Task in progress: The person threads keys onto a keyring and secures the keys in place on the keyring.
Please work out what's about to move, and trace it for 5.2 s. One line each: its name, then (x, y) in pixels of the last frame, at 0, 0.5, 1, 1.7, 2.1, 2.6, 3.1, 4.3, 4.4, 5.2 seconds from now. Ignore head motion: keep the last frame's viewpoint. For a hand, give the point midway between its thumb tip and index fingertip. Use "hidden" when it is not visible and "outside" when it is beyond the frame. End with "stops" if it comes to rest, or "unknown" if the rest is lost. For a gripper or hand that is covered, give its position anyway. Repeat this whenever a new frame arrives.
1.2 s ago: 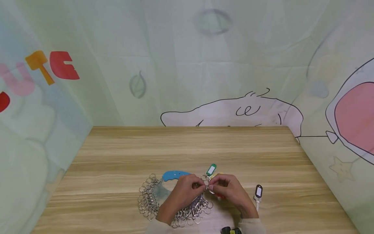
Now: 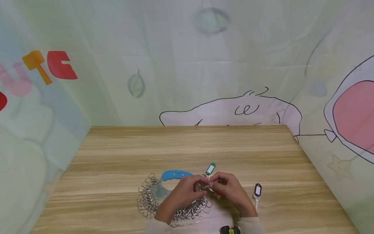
left hand: (201, 187) (202, 187) (202, 187) (201, 187) (201, 186) (200, 186) (200, 184) (201, 184) (201, 185) (184, 180)

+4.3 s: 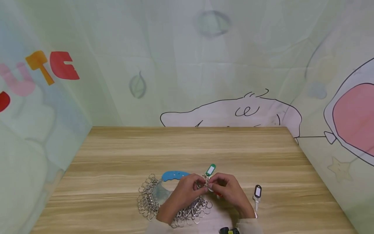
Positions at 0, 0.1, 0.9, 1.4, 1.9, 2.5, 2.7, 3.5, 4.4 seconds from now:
metal key organizer ring with blue handle: (171, 198) (171, 198) (171, 196) (173, 188) (173, 182) (171, 177) (171, 173) stops
key with red tag: (216, 194) (216, 194) (217, 189) (215, 183) (216, 177) (216, 174) stops
key with black tag: (257, 195) (257, 195) (257, 195) (257, 195) (257, 195) (257, 195) (257, 195) hidden (246, 173)
left hand: (201, 185) (201, 186) (184, 180) (182, 177) (182, 179) (177, 174) (178, 172) (195, 180) (195, 182)
right hand: (201, 183) (201, 183) (205, 182) (205, 180) (208, 175) (207, 175) (206, 173) (228, 182) (233, 178)

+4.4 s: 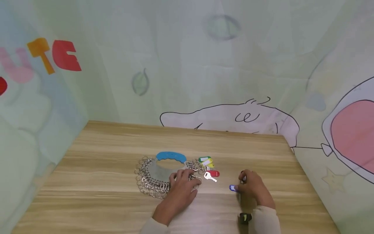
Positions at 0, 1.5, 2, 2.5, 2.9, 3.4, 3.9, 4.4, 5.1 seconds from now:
key with blue tag: (234, 189) (238, 174) stops
key with black tag: (243, 178) (244, 167) stops
left hand: (192, 184) (192, 177) (194, 175) (194, 178) (193, 178) (192, 174) (190, 170) (189, 172) (193, 178)
right hand: (230, 182) (244, 156) (226, 149) stops

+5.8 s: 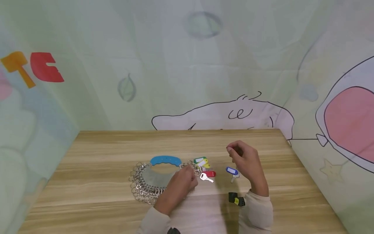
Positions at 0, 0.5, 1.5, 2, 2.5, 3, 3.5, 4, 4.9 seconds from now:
key with blue tag: (233, 172) (233, 172) (233, 172) (233, 172) (232, 171) (231, 170) (233, 155) (237, 155) (207, 172)
left hand: (185, 180) (185, 176) (183, 174) stops
right hand: (221, 148) (220, 149) (225, 149) (231, 169) (230, 174) (231, 167) (229, 149) (229, 143) (193, 163)

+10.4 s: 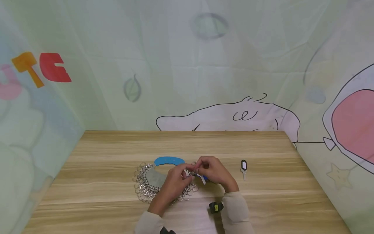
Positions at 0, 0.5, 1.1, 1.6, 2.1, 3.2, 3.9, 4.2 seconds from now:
key with blue tag: (203, 179) (203, 179) (204, 179) (204, 179) (203, 179) (203, 177) (208, 182) (212, 186)
left hand: (188, 171) (187, 172) (188, 172) (188, 171) (188, 173) (189, 175) (188, 177) (187, 180)
right hand: (189, 169) (189, 169) (189, 170) (190, 169) (190, 170) (193, 171) (200, 180) (201, 181)

